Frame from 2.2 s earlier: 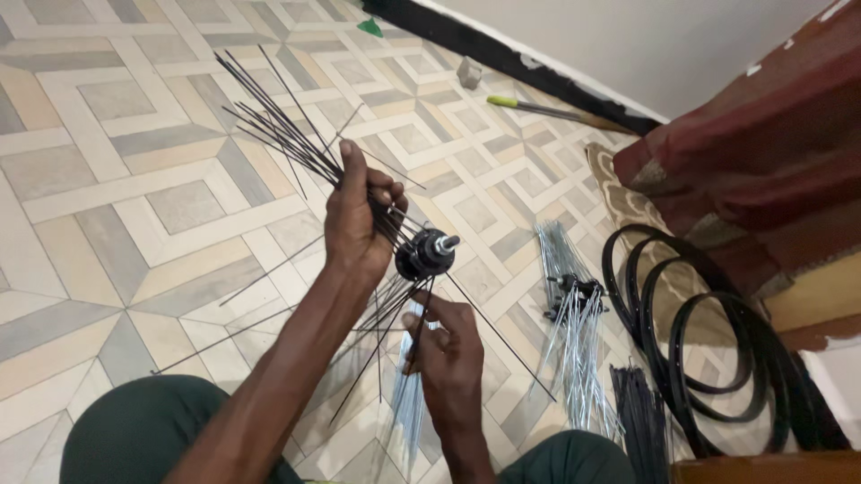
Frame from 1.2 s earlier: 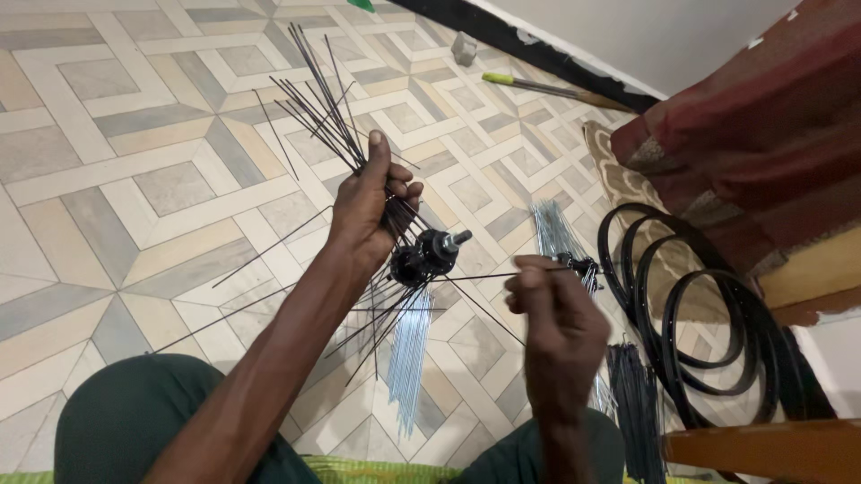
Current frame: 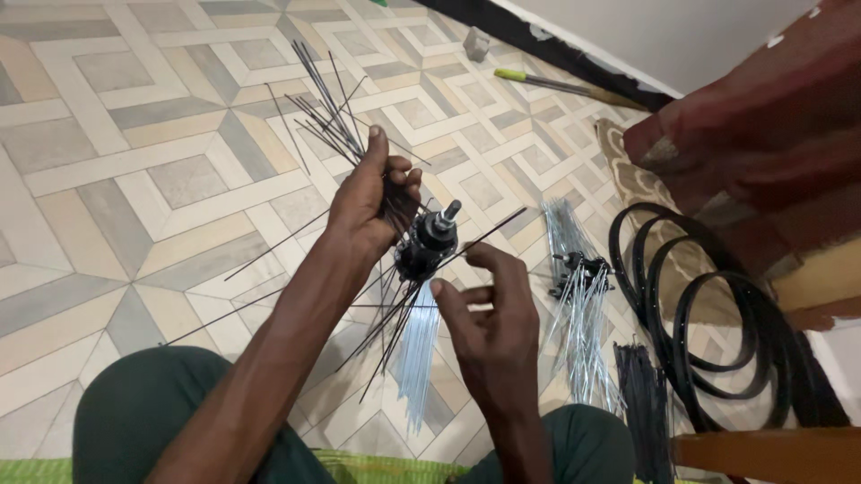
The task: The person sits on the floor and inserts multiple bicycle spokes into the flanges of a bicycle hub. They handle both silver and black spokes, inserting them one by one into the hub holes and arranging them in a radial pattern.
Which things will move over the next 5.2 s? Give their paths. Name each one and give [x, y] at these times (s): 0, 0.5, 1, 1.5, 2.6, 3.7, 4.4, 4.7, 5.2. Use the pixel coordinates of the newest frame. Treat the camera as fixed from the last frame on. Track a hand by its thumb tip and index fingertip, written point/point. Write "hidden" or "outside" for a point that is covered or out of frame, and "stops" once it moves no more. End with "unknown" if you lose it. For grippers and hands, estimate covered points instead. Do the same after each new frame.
black bicycle hub: [426, 245] [426, 244] [434, 243] [429, 254] [393, 270] [429, 283] [469, 244] [498, 219] [467, 290]
bunch of black spokes: [361, 161] [359, 155] [360, 141] [375, 140] [384, 139] [419, 144] [382, 206] [577, 217] [550, 191]
left hand: [375, 125]/[398, 162] [374, 118]/[400, 159] [376, 105]/[406, 155] [392, 108]/[412, 156] [400, 106]/[412, 165] [446, 125]/[451, 183] [382, 160]/[378, 164] [350, 133]/[254, 123] [533, 279]/[523, 240]
right hand: [447, 277]/[469, 254] [449, 288]/[486, 233] [447, 308]/[475, 267] [435, 302]/[481, 252] [532, 342]/[470, 313] [380, 307]/[391, 271] [509, 279]/[525, 244] [562, 232]/[559, 200] [515, 226]/[502, 222]

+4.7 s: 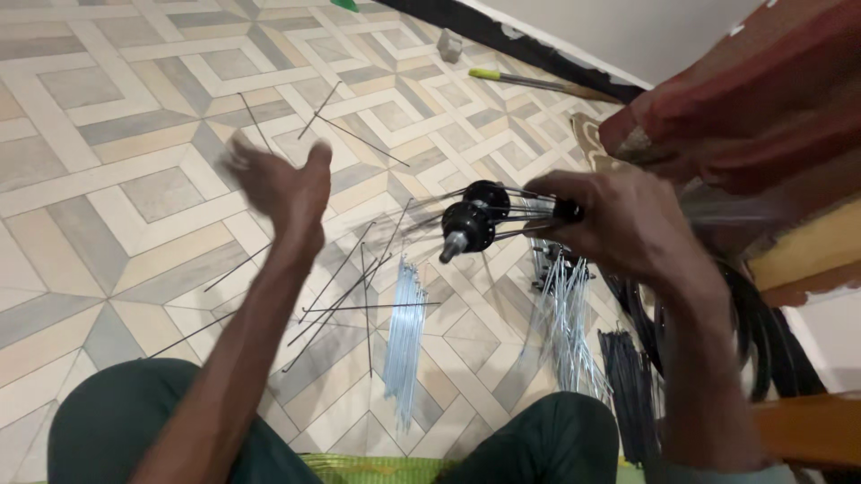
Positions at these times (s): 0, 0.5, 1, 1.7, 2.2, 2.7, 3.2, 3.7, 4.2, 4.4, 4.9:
black bicycle hub: [475, 216] [447, 288] [398, 221] [400, 218] [415, 221] [431, 239] [420, 227] [401, 206] [391, 189] [396, 198] [430, 237]
bunch of black spokes: [552, 211] [523, 187] [356, 136] [340, 142] [351, 155] [362, 167] [343, 168] [303, 156] [298, 162] [302, 158] [370, 138]
left hand: [326, 139]/[229, 133] [509, 275]/[501, 236] [383, 124]/[390, 158] [370, 128]/[380, 159] [377, 141]/[395, 169] [392, 160]/[403, 179] [372, 158]/[382, 171] [318, 128]/[341, 149] [311, 133]/[330, 153] [323, 132]/[342, 151] [408, 139]/[409, 164]
right hand: [538, 227]/[534, 195] [490, 223]/[478, 220] [439, 210]/[452, 159] [431, 333]/[448, 279] [654, 294]/[582, 245] [500, 229]/[494, 232] [451, 269]/[486, 226] [424, 353]/[423, 341] [478, 350]/[470, 338] [475, 347]/[484, 325] [402, 267]/[441, 225]

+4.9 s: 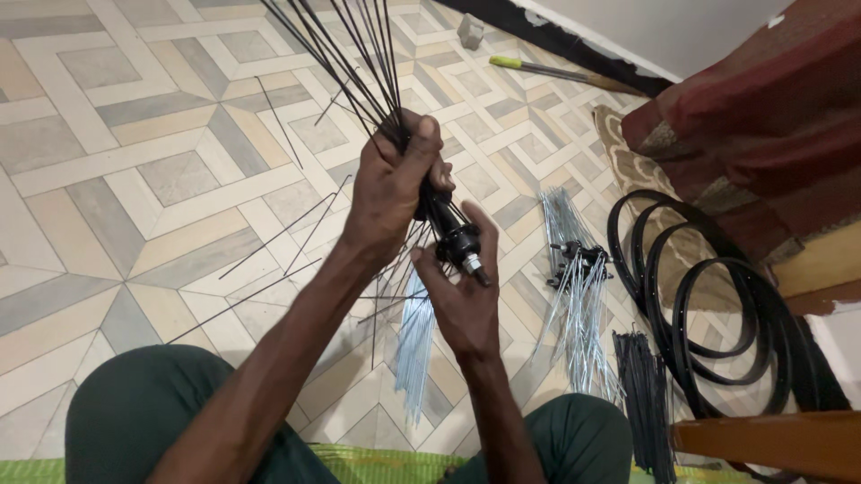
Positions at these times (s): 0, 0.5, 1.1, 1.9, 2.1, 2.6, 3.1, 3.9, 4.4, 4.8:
black bicycle hub: [448, 229] [432, 196] [418, 201] [439, 233] [436, 225] [443, 225] [445, 223] [448, 212] [433, 257] [411, 245]
bunch of black spokes: [390, 124] [337, 152] [328, 147] [371, 164] [361, 162] [363, 165] [362, 166] [352, 159] [382, 146] [380, 139]
left hand: [430, 126]/[429, 153] [358, 125]/[375, 144] [357, 127]/[372, 146] [402, 151]/[412, 171] [395, 154]/[402, 168] [395, 153]/[403, 168] [399, 154]/[404, 162] [388, 148]/[396, 160] [415, 129]/[421, 155] [406, 110]/[417, 142]
right hand: [416, 258]/[457, 217] [416, 300]/[403, 283] [467, 334]/[474, 302] [479, 284]/[496, 246] [533, 273]/[578, 230] [500, 248]/[523, 221] [609, 204]/[728, 151] [437, 312]/[498, 252] [391, 315]/[387, 298] [472, 322]/[482, 289]

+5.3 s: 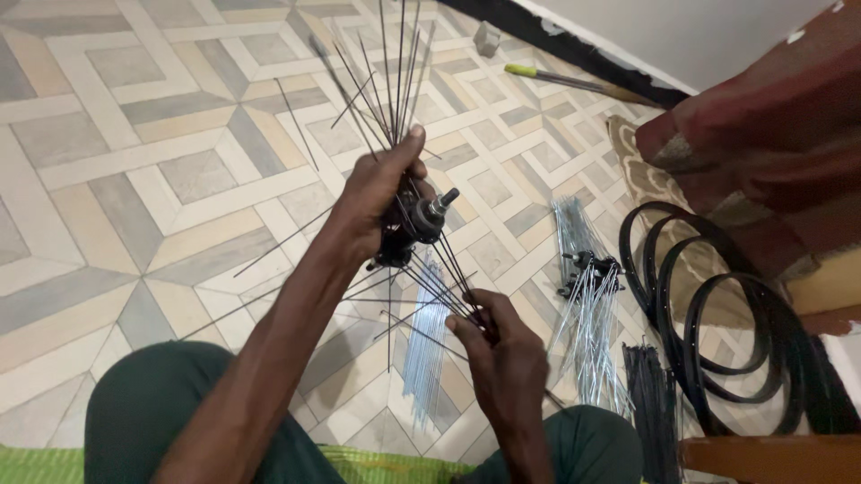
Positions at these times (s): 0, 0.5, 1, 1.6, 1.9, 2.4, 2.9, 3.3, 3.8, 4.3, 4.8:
black bicycle hub: [410, 233] [393, 223] [416, 262] [424, 253] [409, 243] [413, 250] [419, 244] [427, 247] [444, 252] [522, 223] [513, 248]
bunch of black spokes: [397, 145] [357, 134] [416, 164] [399, 159] [386, 145] [401, 156] [383, 160] [397, 153] [399, 166] [423, 238] [432, 297]
left hand: [416, 132]/[417, 171] [385, 113]/[393, 154] [447, 171]/[444, 207] [432, 151]/[440, 183] [416, 139]/[425, 172] [430, 153]/[432, 183] [414, 146]/[424, 173] [428, 144]/[437, 172] [434, 151]/[443, 178] [342, 152]/[268, 206] [492, 231]/[536, 193]
right hand: [455, 322]/[472, 301] [479, 365]/[471, 331] [676, 311]/[645, 284] [428, 309]/[493, 230] [433, 365]/[441, 313] [689, 377]/[598, 303] [444, 282]/[481, 234] [458, 236]/[483, 187] [410, 273]/[430, 243] [519, 247]/[533, 214] [506, 256]/[506, 227]

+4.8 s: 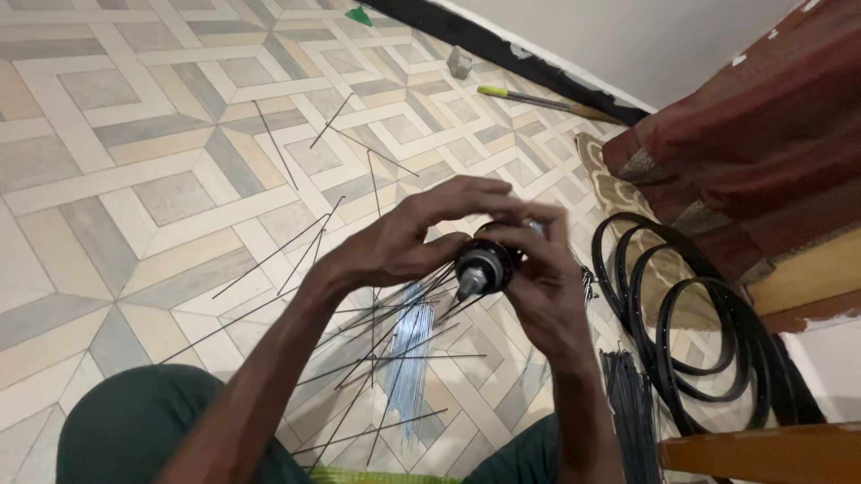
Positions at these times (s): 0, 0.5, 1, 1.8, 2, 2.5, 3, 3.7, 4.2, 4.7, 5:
black bicycle hub: [488, 258] [496, 247] [456, 233] [442, 205] [454, 221] [456, 244] [457, 237] [461, 258] [457, 257] [437, 230] [434, 223]
bunch of black spokes: [410, 309] [436, 331] [428, 327] [435, 288] [440, 299] [466, 305] [452, 301] [460, 324] [467, 339] [457, 314] [447, 301]
left hand: [468, 241]/[509, 204] [476, 266]/[514, 228] [446, 241]/[472, 210] [442, 224]/[452, 203] [445, 233]/[464, 211] [447, 262]/[465, 240] [445, 250]/[463, 225] [440, 270]/[468, 248] [443, 271]/[467, 253] [425, 245]/[449, 223] [424, 237]/[446, 214]
right hand: [482, 266]/[481, 237] [512, 231]/[498, 209] [499, 254]/[480, 238] [502, 378]/[510, 326] [616, 403]/[569, 359] [664, 307]/[634, 289] [565, 329]/[546, 318] [588, 243]/[576, 236] [582, 188]/[589, 173] [550, 217]/[578, 186] [455, 333]/[483, 292]

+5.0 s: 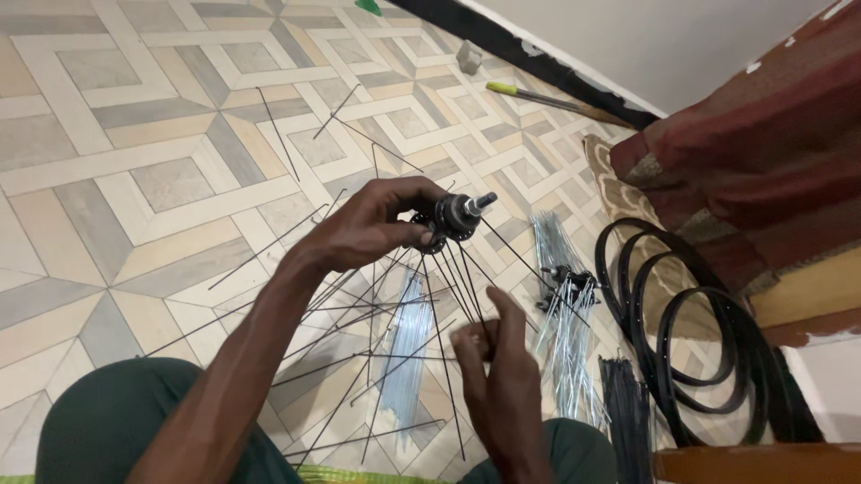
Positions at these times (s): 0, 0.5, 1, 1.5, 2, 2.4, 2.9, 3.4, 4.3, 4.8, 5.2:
black bicycle hub: [444, 222] [449, 235] [451, 240] [447, 260] [448, 248] [440, 237] [447, 240] [452, 250] [455, 256] [443, 236] [451, 233]
bunch of black spokes: [455, 302] [446, 324] [452, 338] [365, 323] stops
left hand: [432, 235]/[457, 213] [433, 249]/[465, 228] [440, 254]/[469, 232] [432, 265]/[469, 246] [433, 263]/[472, 233] [432, 254]/[463, 222] [432, 254]/[467, 219] [442, 266]/[479, 234] [448, 279]/[467, 249] [436, 255]/[449, 231] [437, 249]/[454, 233]
right hand: [459, 334]/[489, 294] [640, 296]/[604, 264] [501, 282]/[484, 294] [591, 247]/[568, 240] [479, 278]/[499, 245] [437, 356]/[440, 315] [582, 338]/[556, 323] [462, 291]/[473, 262] [507, 293]/[512, 269] [460, 406]/[451, 360] [411, 361]/[434, 322]

